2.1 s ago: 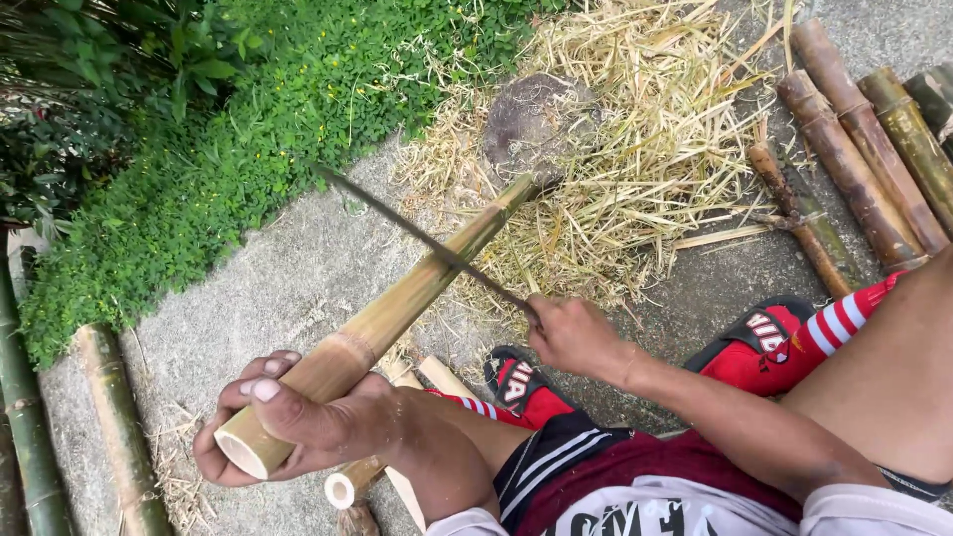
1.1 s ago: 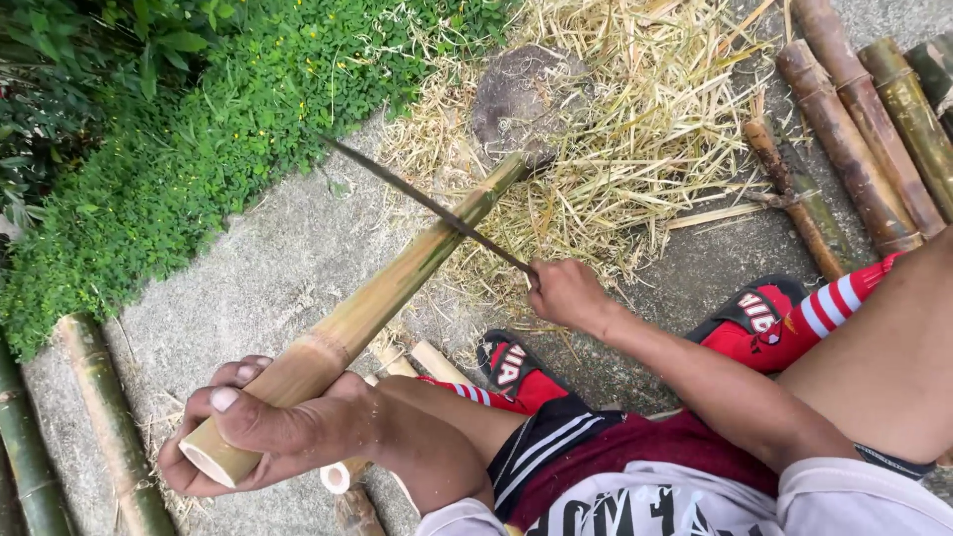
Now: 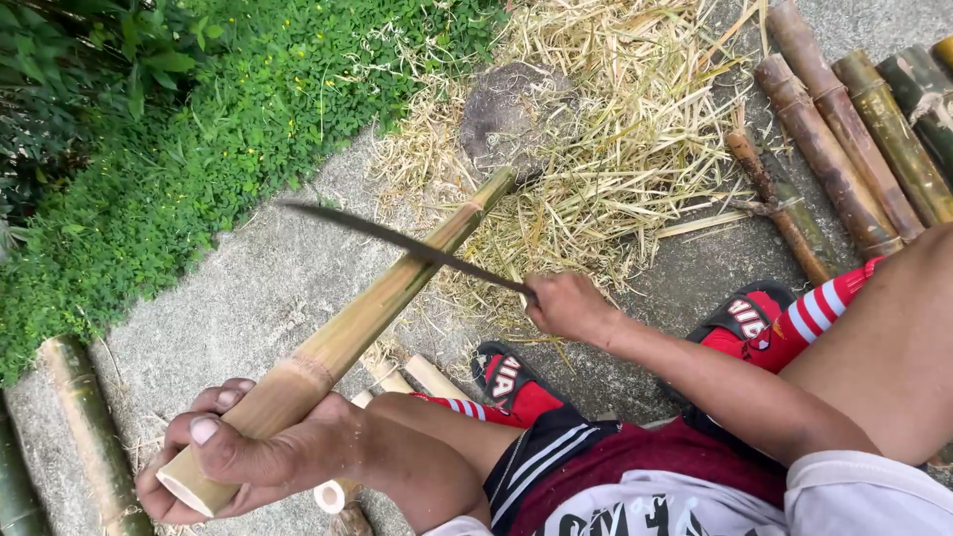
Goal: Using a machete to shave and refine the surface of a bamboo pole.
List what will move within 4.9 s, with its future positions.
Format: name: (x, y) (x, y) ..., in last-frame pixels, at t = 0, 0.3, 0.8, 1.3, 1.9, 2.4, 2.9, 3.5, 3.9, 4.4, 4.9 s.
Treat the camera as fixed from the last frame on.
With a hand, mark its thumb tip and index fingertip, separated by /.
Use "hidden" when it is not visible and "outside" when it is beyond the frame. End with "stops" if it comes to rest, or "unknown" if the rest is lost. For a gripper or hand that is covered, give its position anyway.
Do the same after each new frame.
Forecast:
pale shaved bamboo pole: (345, 333) (337, 340) (340, 349) (344, 344) (341, 338) (338, 331) (348, 343) (346, 338) (332, 345) (334, 349) (340, 374)
dark-bladed machete: (420, 249) (432, 231) (487, 241) (388, 249) (375, 276) (474, 205) (332, 310) (472, 217) (459, 211) (469, 220) (544, 260)
left hand: (191, 425)/(154, 461) (190, 422)/(157, 463) (199, 421)/(159, 453) (197, 449)/(170, 457) (177, 445)/(173, 448) (174, 437)/(151, 455) (210, 435)/(174, 458) (198, 439)/(161, 462) (183, 447)/(146, 473) (169, 462)/(159, 454) (186, 531)/(171, 464)
right hand: (542, 299)/(540, 292) (549, 294)/(542, 285) (554, 303)/(552, 299) (510, 330)/(515, 314) (515, 316)/(513, 305) (547, 280)/(548, 278) (494, 366)/(500, 344) (551, 297)/(551, 292) (562, 294)/(552, 282) (571, 285)/(561, 273) (572, 309)/(569, 304)

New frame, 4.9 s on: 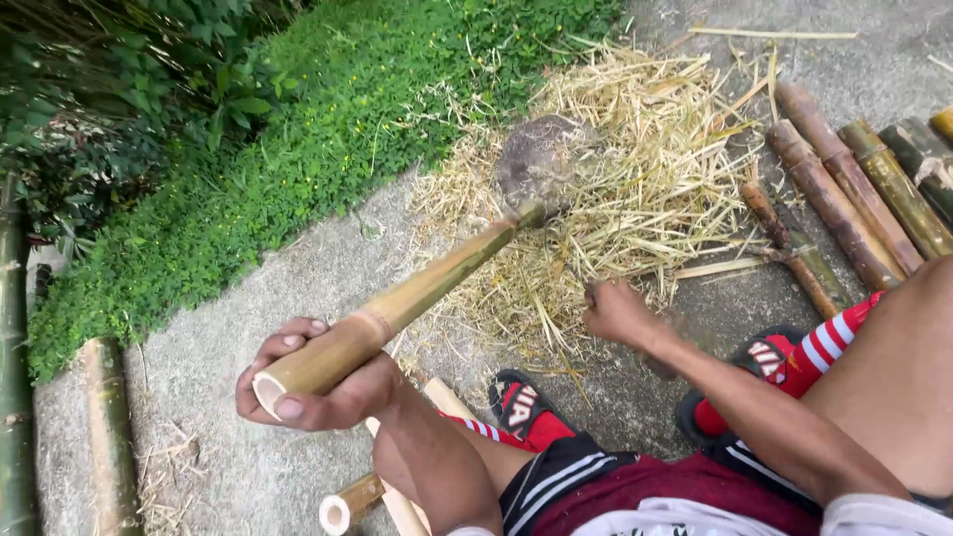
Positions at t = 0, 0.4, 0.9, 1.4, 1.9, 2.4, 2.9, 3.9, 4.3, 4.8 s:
pale shaved bamboo pole: (399, 307) (405, 296) (408, 294) (402, 290) (398, 294) (402, 280) (403, 290) (400, 295) (394, 290) (384, 295)
dark-bladed machete: (572, 264) (378, 272) (419, 256) (414, 265) (455, 241) (518, 204) (524, 206) (475, 231) (487, 216) (491, 214)
left hand: (266, 407)/(251, 363) (282, 389)/(257, 365) (271, 391)/(259, 365) (264, 401)/(244, 366) (245, 403)/(248, 371) (261, 404)/(257, 364) (262, 398)/(248, 362) (266, 386)/(251, 373) (246, 401)/(247, 377) (235, 388)/(245, 366)
right hand: (595, 311)/(592, 307) (521, 345)/(522, 322) (535, 329)/(540, 313) (545, 313)/(547, 304) (552, 308)/(551, 300) (585, 289)/(581, 284) (598, 283)/(596, 279) (555, 307)/(557, 300) (557, 297)/(557, 297) (574, 277)/(564, 264)

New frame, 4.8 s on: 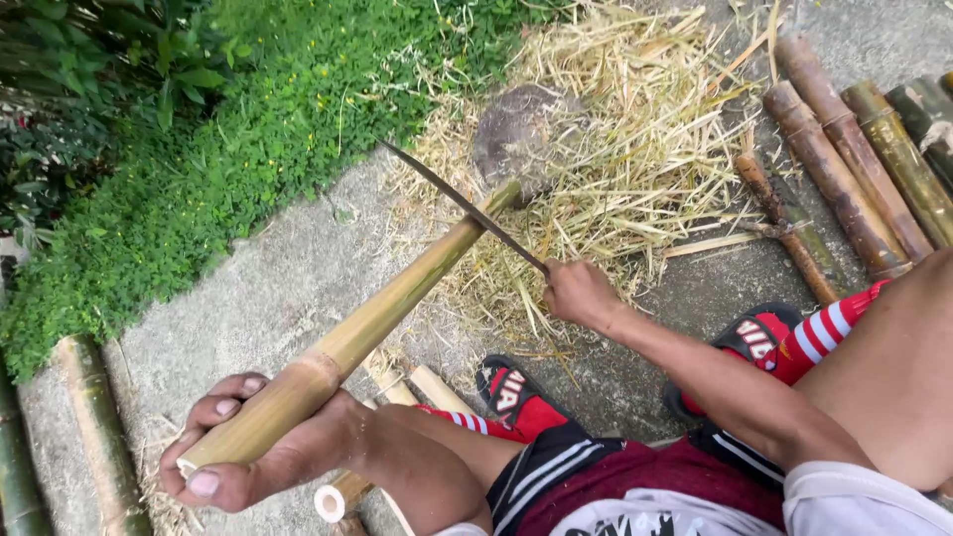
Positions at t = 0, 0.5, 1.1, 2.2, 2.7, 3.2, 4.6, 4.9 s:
pale shaved bamboo pole: (354, 333) (364, 321) (381, 350) (369, 335) (370, 339) (370, 333) (372, 342) (367, 345)
dark-bladed machete: (475, 213) (575, 217) (358, 310) (433, 240) (407, 269) (461, 226) (358, 311) (403, 265)
left hand: (189, 466)/(206, 428) (198, 452)/(202, 427) (272, 451)/(244, 436) (223, 454)/(212, 443) (207, 466)/(204, 448) (203, 469)/(204, 445) (211, 475)/(211, 457) (193, 484)/(195, 463)
right hand: (565, 277)/(554, 262) (605, 269)/(606, 267) (515, 382)/(516, 359) (528, 299)/(536, 295) (531, 317)/(535, 311) (550, 284)/(554, 285) (520, 345)/(522, 330) (520, 328)/(524, 320)

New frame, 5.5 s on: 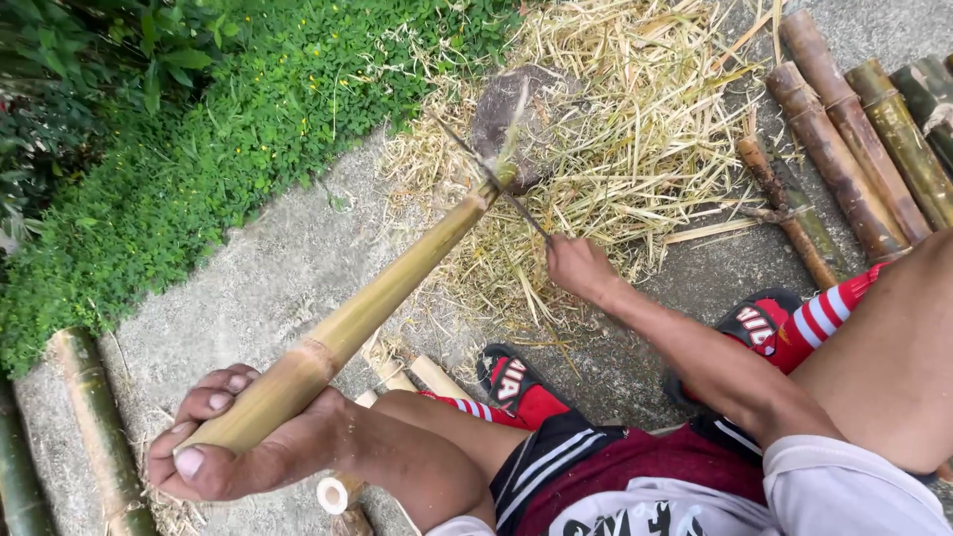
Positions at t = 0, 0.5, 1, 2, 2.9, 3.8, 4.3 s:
pale shaved bamboo pole: (350, 322) (372, 328) (363, 330) (361, 333) (358, 334) (380, 329) (377, 338)
dark-bladed machete: (499, 186) (289, 322) (406, 251) (363, 297) (392, 272) (513, 216) (475, 245)
left hand: (177, 467)/(183, 447) (224, 448)/(217, 437) (204, 445)/(204, 437) (195, 461)/(191, 449) (201, 481)/(202, 453) (228, 432)/(233, 374) (231, 494)/(220, 421)
right hand: (552, 258)/(556, 267) (486, 384)/(484, 359) (511, 321)/(514, 313) (514, 331)/(518, 321) (530, 318)/(533, 312) (586, 307)/(585, 298) (556, 324)/(554, 304)

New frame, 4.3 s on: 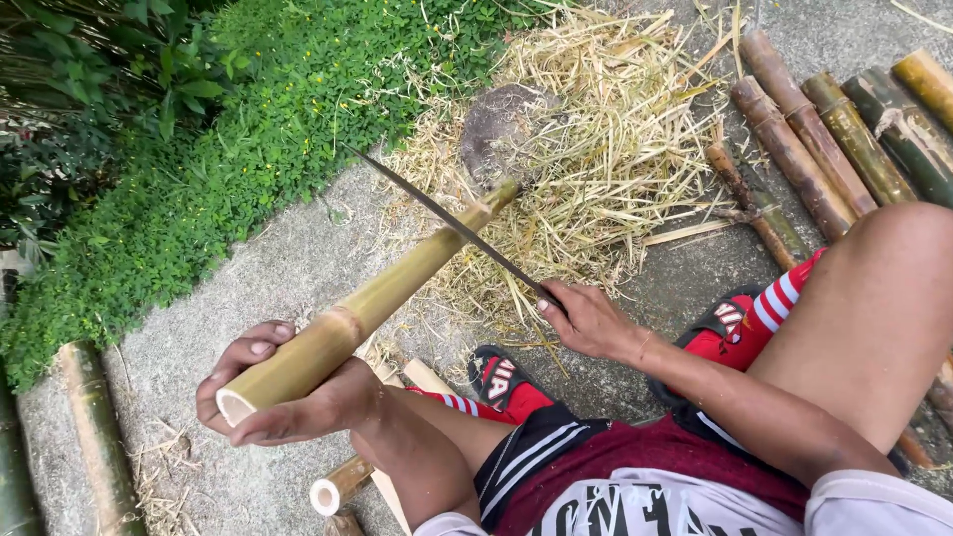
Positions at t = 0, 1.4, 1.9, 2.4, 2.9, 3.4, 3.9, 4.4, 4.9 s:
pale shaved bamboo pole: (372, 302) (363, 300) (362, 308) (367, 300) (365, 306) (353, 301) (363, 299) (355, 303) (348, 302)
dark-bladed machete: (465, 231) (429, 218) (420, 242) (376, 270) (418, 245) (543, 217) (404, 247) (383, 256) (374, 258)
left hand: (238, 435)/(226, 377) (238, 383)/(212, 406) (233, 371)/(196, 398) (241, 368)/(205, 396) (239, 374)/(205, 404) (191, 391)/(187, 397) (235, 361)/(209, 388) (233, 368)/(196, 394) (215, 370)/(182, 403)
right hand: (543, 303)/(541, 286) (526, 285)/(532, 280) (531, 288)/(535, 283) (518, 310)/(520, 300) (533, 287)/(536, 284) (587, 277)/(586, 274) (511, 303)/(517, 297) (510, 306)/(509, 301) (513, 294)/(517, 294)

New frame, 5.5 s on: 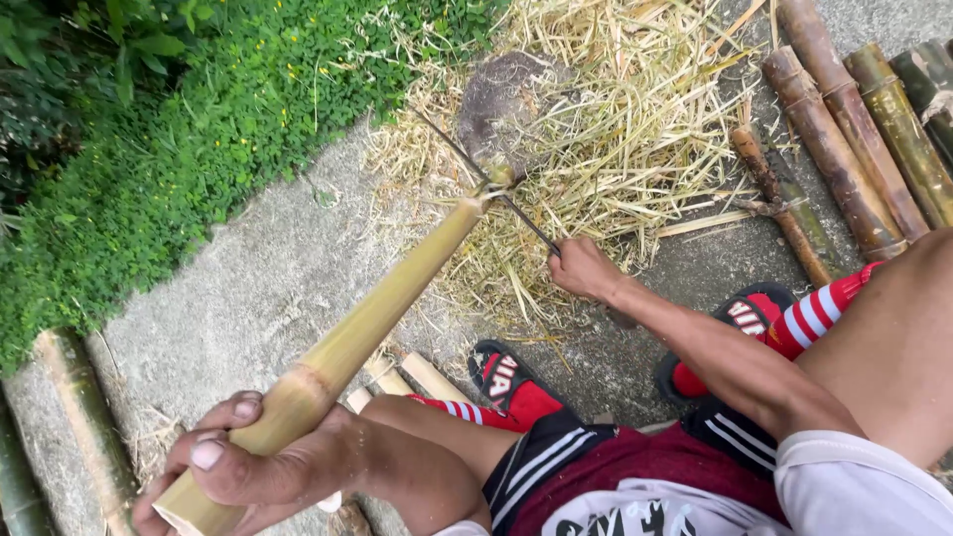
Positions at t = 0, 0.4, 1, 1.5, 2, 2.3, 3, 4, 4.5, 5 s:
pale shaved bamboo pole: (338, 350) (337, 352) (337, 365) (311, 371) (312, 344) (330, 345) (331, 355) (319, 361) (317, 355) (327, 358)
dark-bladed machete: (488, 183) (462, 211) (450, 225) (514, 211) (536, 195) (475, 196) (441, 225) (431, 229) (468, 199) (519, 186)
left hand: (192, 463)/(152, 501) (177, 457)/(138, 486) (158, 480)/(152, 490) (130, 479)/(97, 502) (143, 470)/(124, 456) (185, 449)/(146, 454) (173, 448)/(164, 468) (170, 437)/(150, 458) (175, 434)/(145, 463) (220, 446)/(177, 460)
right hand: (558, 273)/(560, 284) (554, 282)/(555, 291) (541, 296)/(538, 294) (564, 278)/(562, 275) (569, 267)/(559, 260) (540, 265)/(538, 259) (538, 266)/(541, 266) (529, 264)/(535, 266) (546, 257)/(551, 258) (563, 245)/(562, 248)

